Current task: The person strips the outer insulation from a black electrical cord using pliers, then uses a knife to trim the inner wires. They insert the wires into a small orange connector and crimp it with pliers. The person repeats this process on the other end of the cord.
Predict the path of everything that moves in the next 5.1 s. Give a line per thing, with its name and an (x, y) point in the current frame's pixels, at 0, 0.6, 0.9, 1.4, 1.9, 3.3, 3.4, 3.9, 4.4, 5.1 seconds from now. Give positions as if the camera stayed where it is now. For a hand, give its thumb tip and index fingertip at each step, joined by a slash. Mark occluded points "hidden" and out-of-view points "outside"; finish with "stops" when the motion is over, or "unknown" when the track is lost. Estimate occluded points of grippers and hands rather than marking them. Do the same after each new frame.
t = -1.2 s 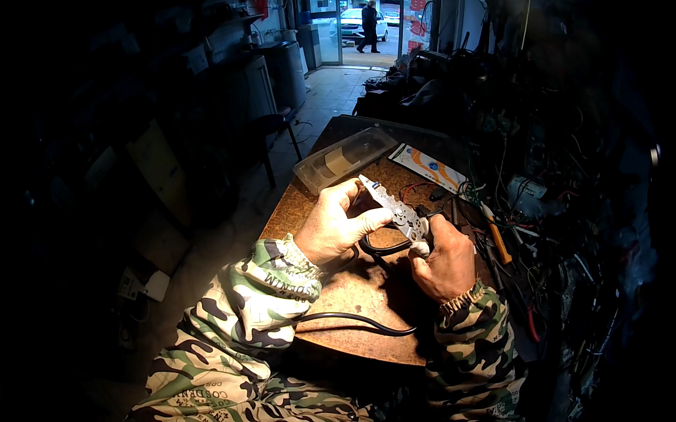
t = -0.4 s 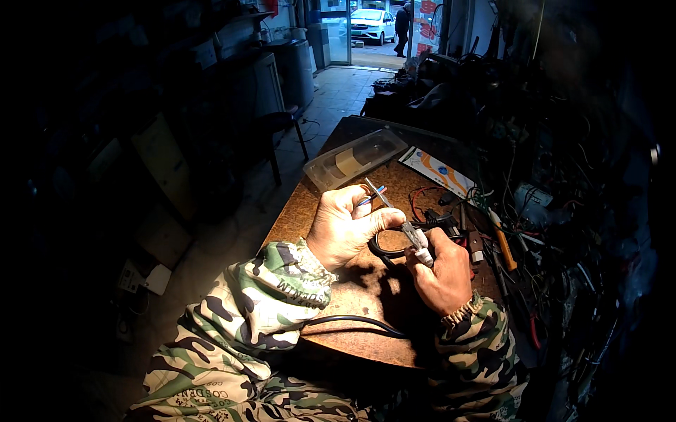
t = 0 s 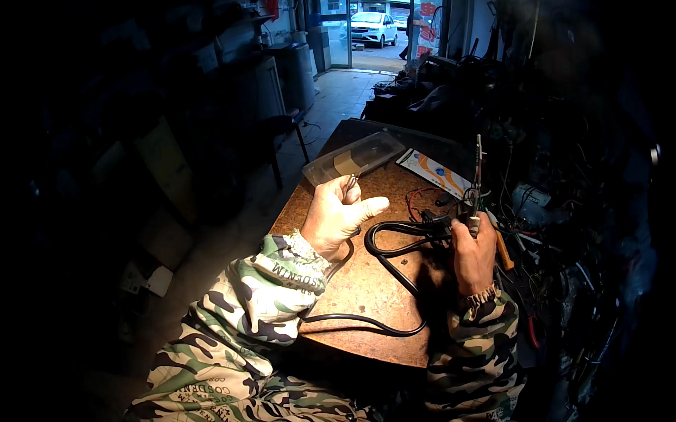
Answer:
metal wire stripper pliers: (474, 206) (441, 218) (432, 215) (423, 224) (419, 224) (422, 219) (418, 222) (415, 224) stops
left hand: (384, 201)/(352, 199) (368, 191)/(380, 182) (370, 193)/(373, 186) (361, 183)/(373, 182) (364, 189)/(369, 191) (365, 189)/(373, 187) (364, 190)/(371, 189) (372, 197)/(379, 192) stops
right hand: (455, 225)/(459, 225) (434, 235)/(443, 233) (438, 235)/(450, 224) (427, 250)/(440, 222) (425, 250)/(438, 221) (426, 248)/(440, 214) (423, 251)/(438, 216) (421, 253)/(435, 218) (422, 253)/(434, 234) (423, 252)/(434, 237)

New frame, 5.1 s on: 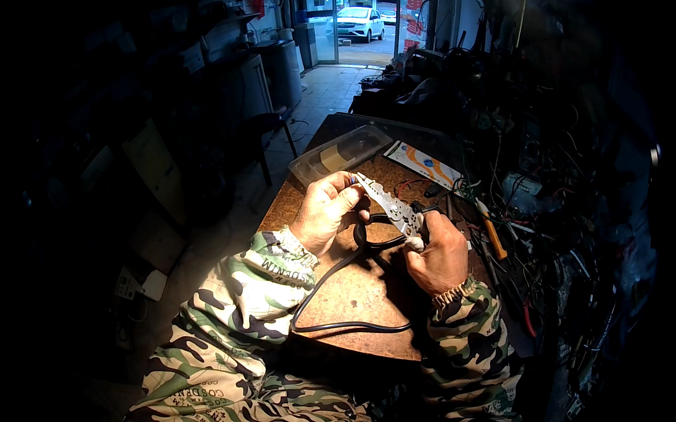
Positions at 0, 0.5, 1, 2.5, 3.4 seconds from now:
black electrical cord: (360, 248) (355, 248) (355, 241) (344, 276) (362, 269)
metal wire stripper pliers: (405, 218) (407, 220) (403, 221) (470, 212) (470, 212)
left hand: (360, 187)/(365, 184) (362, 187)/(366, 186) (380, 199)/(377, 189) (383, 214)/(409, 205) (381, 207)/(383, 208)
right hand: (415, 244)/(426, 228) (416, 243)/(426, 229) (412, 243)/(419, 233) (375, 242)/(376, 230) (385, 239)/(377, 233)

